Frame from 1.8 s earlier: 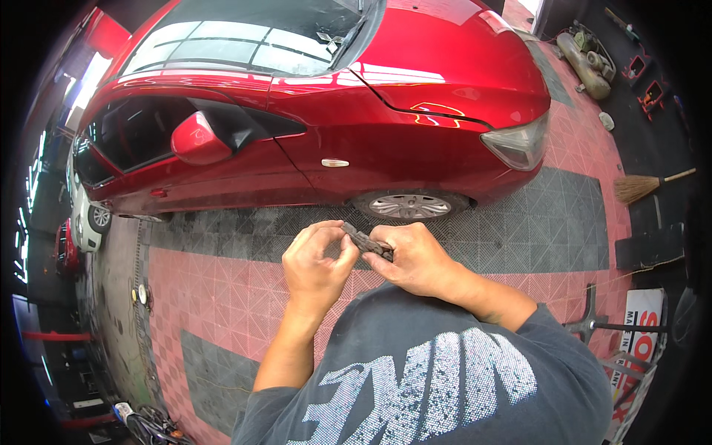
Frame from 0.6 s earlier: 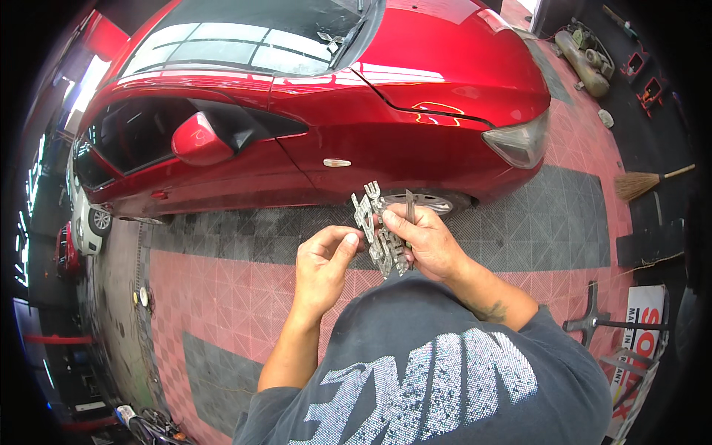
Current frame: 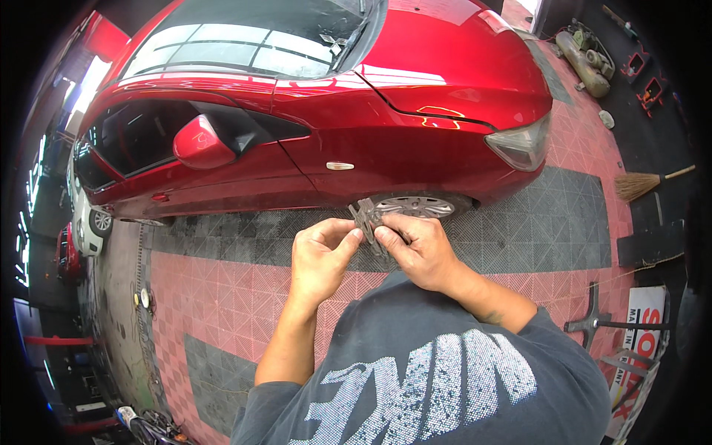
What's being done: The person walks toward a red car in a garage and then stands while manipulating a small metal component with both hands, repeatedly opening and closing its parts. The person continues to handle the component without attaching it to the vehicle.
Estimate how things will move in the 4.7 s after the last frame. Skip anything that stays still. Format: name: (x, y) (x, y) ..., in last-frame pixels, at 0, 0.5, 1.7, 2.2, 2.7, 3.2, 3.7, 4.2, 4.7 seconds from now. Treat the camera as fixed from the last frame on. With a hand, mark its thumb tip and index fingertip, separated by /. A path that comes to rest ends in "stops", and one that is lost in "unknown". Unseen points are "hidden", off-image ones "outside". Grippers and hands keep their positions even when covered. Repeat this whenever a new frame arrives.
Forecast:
slim metal utility knife: (404, 235) (392, 252) (408, 222) (399, 235) (392, 237) (412, 214) (408, 232) (399, 260) (412, 231)
left hand: (360, 231)/(359, 229) (357, 239)/(354, 240) (353, 232)/(356, 238) (350, 230)/(356, 232) (350, 232)/(352, 233) (309, 230)/(315, 246) (354, 227)/(352, 224) (351, 236)/(351, 235) (357, 226)/(357, 224)
right hand: (377, 234)/(376, 228) (373, 245)/(375, 238) (375, 229)/(368, 230) (375, 233)/(375, 222) (370, 236)/(371, 225) (377, 226)/(374, 240) (375, 239)/(380, 241) (376, 254)/(379, 244) (380, 239)/(396, 248)

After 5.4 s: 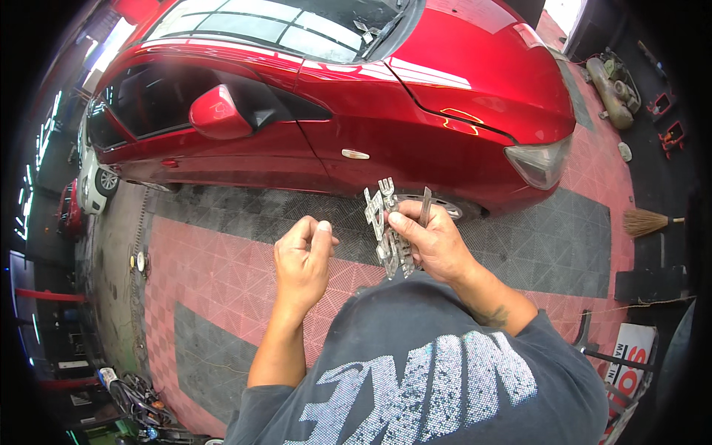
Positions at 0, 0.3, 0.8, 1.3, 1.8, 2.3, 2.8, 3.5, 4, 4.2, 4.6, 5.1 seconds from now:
chrome car lettering emblems: (388, 228) (391, 221) (390, 225) (386, 226) (391, 222) (372, 206) (374, 208) (376, 202) (373, 191) (373, 195) (395, 178) (401, 173)
slim metal utility knife: (425, 211) (430, 206) (423, 214) (418, 218) (429, 213) (415, 238) (416, 246) (417, 242) (420, 234) (417, 239) (436, 222) (446, 216)
left hand: (329, 225)/(328, 242) (365, 245)/(359, 237) (386, 246)/(386, 236) (389, 252)/(385, 241) (388, 246)/(381, 235) (371, 232)/(369, 221) (375, 230)/(368, 222) (377, 223)/(373, 215) (372, 219)/(365, 207) (369, 219)/(366, 211) (396, 249)/(393, 250) (343, 221)/(341, 216)
right hand: (392, 218)/(382, 223) (395, 207)/(389, 222) (391, 214)/(397, 231) (391, 217)/(393, 231) (395, 213)/(395, 227) (386, 238)/(377, 230) (386, 240)/(376, 224) (386, 236)/(378, 215) (385, 231)/(375, 212) (384, 234)/(376, 213) (407, 215)/(399, 211) (424, 201)/(401, 191)

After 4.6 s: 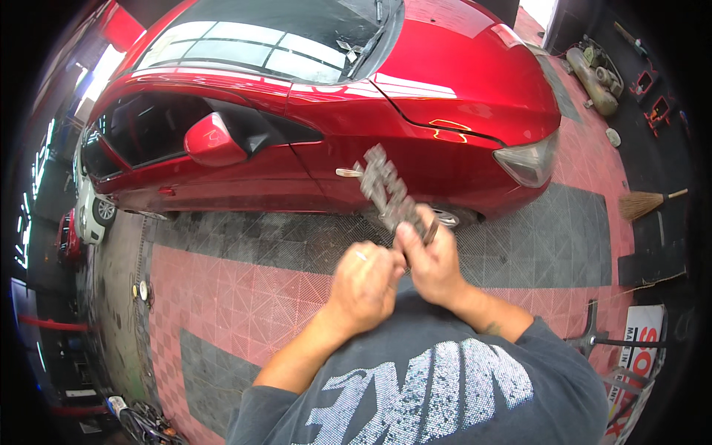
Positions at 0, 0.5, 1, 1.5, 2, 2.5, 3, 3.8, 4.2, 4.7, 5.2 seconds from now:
chrome car lettering emblems: (388, 194) (393, 188) (394, 211) (387, 216) (378, 210) (371, 220) (376, 218) (369, 206) (360, 208) (366, 193) (368, 191)
slim metal utility knife: (431, 231) (439, 225) (431, 252) (427, 260) (424, 255) (420, 250) (421, 253) (414, 239) (411, 233) (410, 217) (414, 217)
left hand: (395, 261)/(392, 262) (342, 239)/(340, 235) (389, 218)/(394, 212) (383, 221)/(388, 216) (374, 222)/(379, 218) (365, 229)/(373, 220) (378, 226)/(377, 217) (369, 220)/(363, 221) (363, 234)/(355, 234) (386, 271)/(381, 275) (340, 253)/(336, 248)
right hand: (402, 227)/(395, 224) (418, 212)/(395, 205) (399, 242)/(399, 205) (397, 243)/(395, 209) (387, 241)/(382, 208) (386, 246)/(378, 214) (388, 237)/(385, 206) (383, 230)/(381, 211) (379, 239)/(373, 239) (381, 222)/(377, 227) (393, 208)/(373, 212)

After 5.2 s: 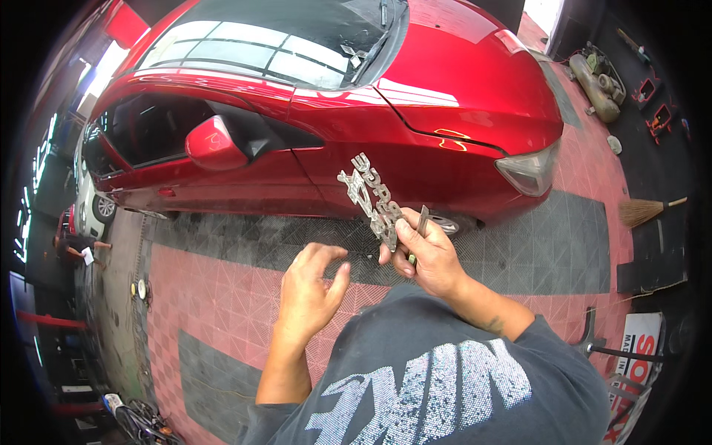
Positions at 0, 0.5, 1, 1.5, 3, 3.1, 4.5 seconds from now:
slim metal utility knife: (419, 229) (422, 234) (432, 240) (433, 244) (427, 235) (430, 228) (432, 239)
left hand: (344, 263)/(340, 257) (382, 234)/(374, 216) (392, 237)/(387, 224) (390, 244)/(382, 227) (386, 262)/(382, 263) (388, 265)/(383, 266) (390, 245)/(387, 229)
right hand: (399, 220)/(378, 223) (392, 232)/(375, 217) (399, 240)/(387, 225) (400, 245)/(385, 227) (399, 231)/(388, 237) (402, 224)/(390, 232) (404, 235)/(385, 225)

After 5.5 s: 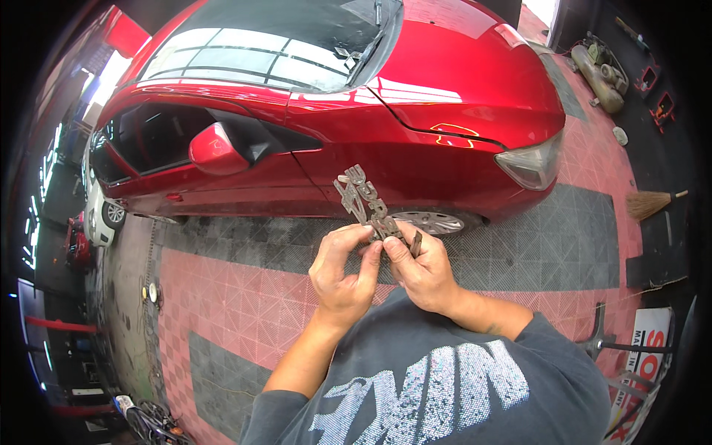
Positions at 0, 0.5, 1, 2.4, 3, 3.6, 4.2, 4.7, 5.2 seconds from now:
chrome car lettering emblems: (367, 205) (372, 212) (368, 204) (368, 202) (353, 209) (370, 192) (348, 233) (372, 276) (344, 268)
slim metal utility knife: (415, 245) (419, 251) (418, 246) (411, 243) (407, 247) (423, 223) (424, 217) (411, 227) (393, 241)
left hand: (376, 243)/(367, 231) (385, 247)/(378, 240) (378, 246)/(369, 237) (366, 239)/(363, 230) (368, 245)/(359, 241) (327, 257)/(320, 268) (336, 238)/(335, 237) (356, 296)/(369, 263) (345, 266)/(354, 250)
right hand: (385, 241)/(371, 230) (390, 245)/(378, 232) (388, 241)/(371, 231) (382, 240)/(365, 220) (378, 241)/(364, 229) (396, 213)/(378, 214) (392, 216)/(387, 222) (381, 236)/(384, 242) (394, 244)/(383, 246)

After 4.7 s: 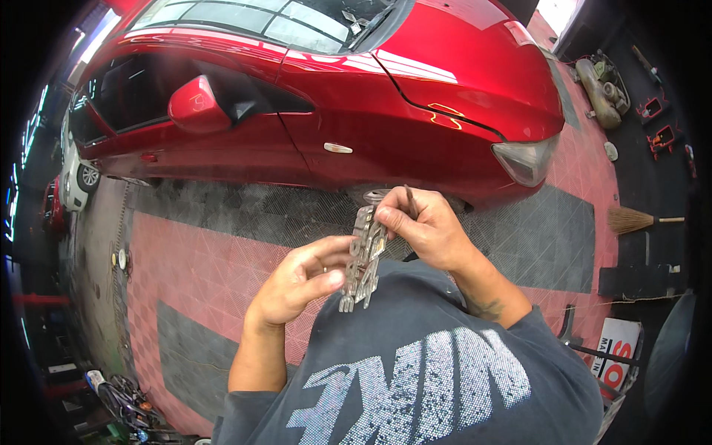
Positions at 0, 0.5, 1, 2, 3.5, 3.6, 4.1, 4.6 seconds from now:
chrome car lettering emblems: (364, 256) (332, 244) (327, 246) (333, 244) (330, 244) (330, 242) (335, 246) (348, 249)
slim metal utility knife: (412, 205) (388, 219) (387, 226) (370, 238) (358, 226) (357, 224) (382, 226) (366, 241)
left hand: (346, 277)/(360, 240) (334, 242)/(344, 224) (331, 251)/(338, 230) (341, 251)/(347, 236) (337, 249)/(347, 235) (339, 247)/(349, 231) (344, 251)/(349, 240) (361, 261)/(362, 252)
right hand: (378, 211)/(379, 218) (390, 221)/(376, 222) (385, 246)/(369, 200) (375, 244)/(368, 227) (366, 226)/(365, 220) (364, 222)/(361, 222) (367, 235)/(369, 213) (373, 232)/(375, 227)

